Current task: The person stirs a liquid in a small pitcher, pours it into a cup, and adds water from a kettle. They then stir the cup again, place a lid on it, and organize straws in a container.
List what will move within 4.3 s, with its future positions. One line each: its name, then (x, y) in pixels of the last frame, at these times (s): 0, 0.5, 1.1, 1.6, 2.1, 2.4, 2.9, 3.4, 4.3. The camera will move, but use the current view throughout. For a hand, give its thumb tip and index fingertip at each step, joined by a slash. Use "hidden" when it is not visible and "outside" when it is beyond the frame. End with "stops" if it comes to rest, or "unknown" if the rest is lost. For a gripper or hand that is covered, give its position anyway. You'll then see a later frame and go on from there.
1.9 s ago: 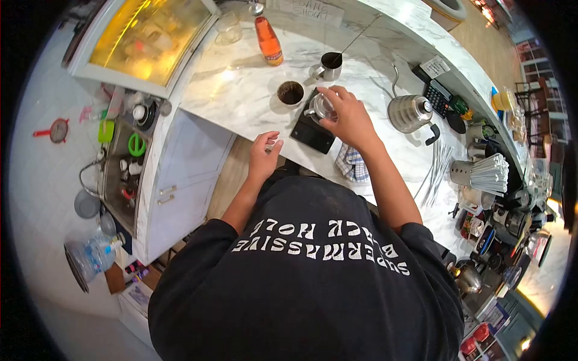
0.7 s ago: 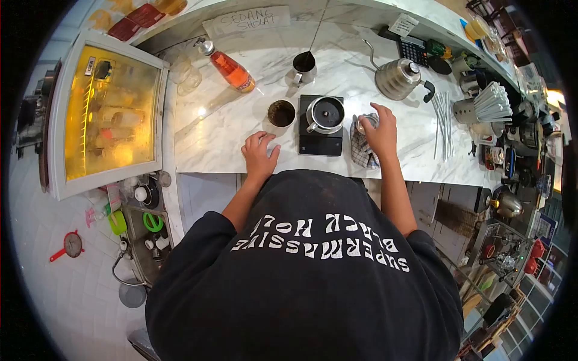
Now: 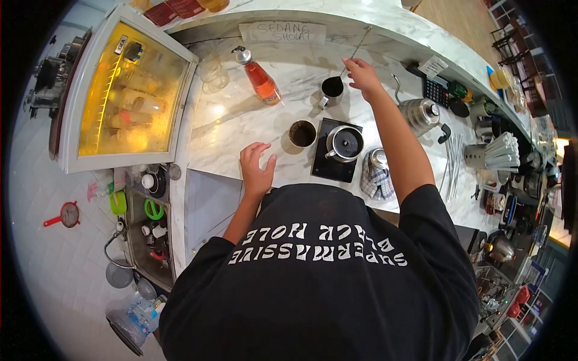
long metal bar spoon: (352, 56) (363, 78) (410, 119) (405, 158) (404, 141) (404, 140) (402, 142) (401, 151) (398, 158)
left hand: (274, 156)/(269, 146) (294, 151)/(290, 138) (320, 156)/(318, 144) (329, 161)/(325, 150) stops
right hand: (344, 58)/(345, 62) (353, 75)/(352, 77) (425, 121)/(409, 116) (409, 155)/(396, 152) (409, 138)/(395, 139) (412, 135)/(398, 138) (413, 138)/(401, 140) (414, 150)/(403, 150) (413, 160)/(402, 157)

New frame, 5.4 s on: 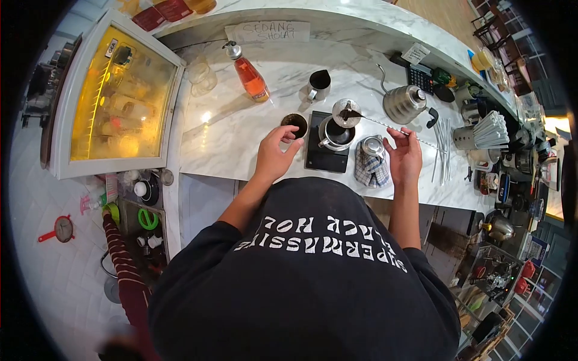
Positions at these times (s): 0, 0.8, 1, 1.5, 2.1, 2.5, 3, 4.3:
long metal bar spoon: (396, 129) (370, 89) (369, 88) (380, 96) (388, 154) (376, 158) (370, 166) (375, 167)
steel coffee filter press disc: (346, 113) (321, 81) stops
left hand: (300, 142)/(296, 129) (288, 130)/(283, 120) (289, 131)/(285, 120) (295, 135)/(289, 124) (323, 146)/(320, 140) stops
right hand: (414, 134)/(403, 130) (380, 88)/(370, 86) (378, 87)/(369, 86) (389, 96)/(379, 94) (389, 153)/(379, 149) (370, 153)/(366, 147) (365, 162)/(362, 156) (370, 162)/(367, 156)

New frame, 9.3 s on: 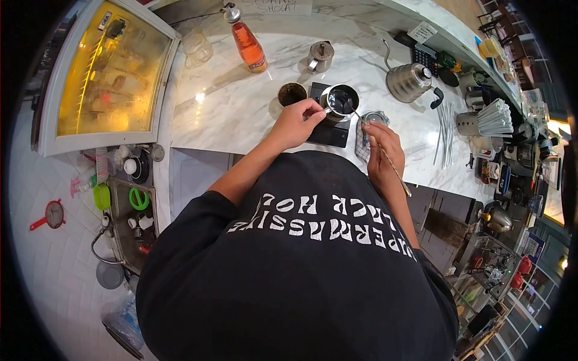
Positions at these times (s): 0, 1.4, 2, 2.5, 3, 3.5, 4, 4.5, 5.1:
right hand: (370, 135)/(367, 128) (373, 138)/(371, 129) (371, 140)/(368, 130) (369, 143)/(367, 136) (369, 145)/(366, 138) (370, 145)/(366, 136) (370, 144)/(366, 136) (371, 139)/(368, 131) (377, 146)/(373, 139)

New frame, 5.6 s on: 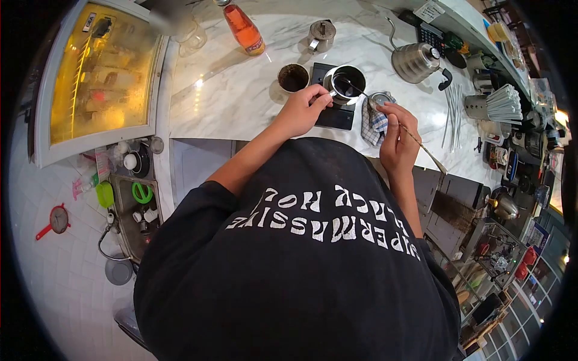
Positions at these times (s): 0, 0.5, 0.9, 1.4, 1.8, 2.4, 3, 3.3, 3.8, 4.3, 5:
right hand: (390, 114)/(383, 109) (386, 115)/(382, 109) (383, 120)/(380, 115) (384, 118)/(381, 112) (385, 117)/(382, 110) (384, 111)/(380, 105) (380, 113)/(378, 107) (376, 113)/(374, 107) (379, 117)/(377, 111) stops

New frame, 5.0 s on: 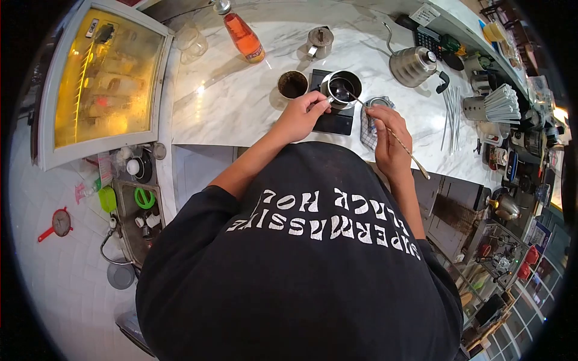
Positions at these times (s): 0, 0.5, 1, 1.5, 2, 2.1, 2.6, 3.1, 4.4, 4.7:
long metal bar spoon: (383, 125) (389, 126) (399, 120) (400, 112) (400, 112) (401, 110) (401, 112) (414, 111) (373, 43) (373, 46)
left hand: (326, 103)/(327, 108) (328, 104)/(329, 106) (326, 104)/(327, 103) (330, 99)/(331, 102) (332, 102)/(332, 107) (334, 103)/(334, 107) (335, 103)/(336, 108) (335, 103)/(334, 105) (308, 97)/(308, 98) (307, 97)/(307, 98)
right hand: (377, 121)/(371, 111) (385, 124)/(378, 113) (391, 116)/(386, 108) (390, 109)/(387, 102) (394, 105)/(387, 100) (394, 105)/(387, 100) (394, 106)/(387, 101) (409, 106)/(400, 100) (382, 41)/(369, 42) (379, 43)/(366, 44)

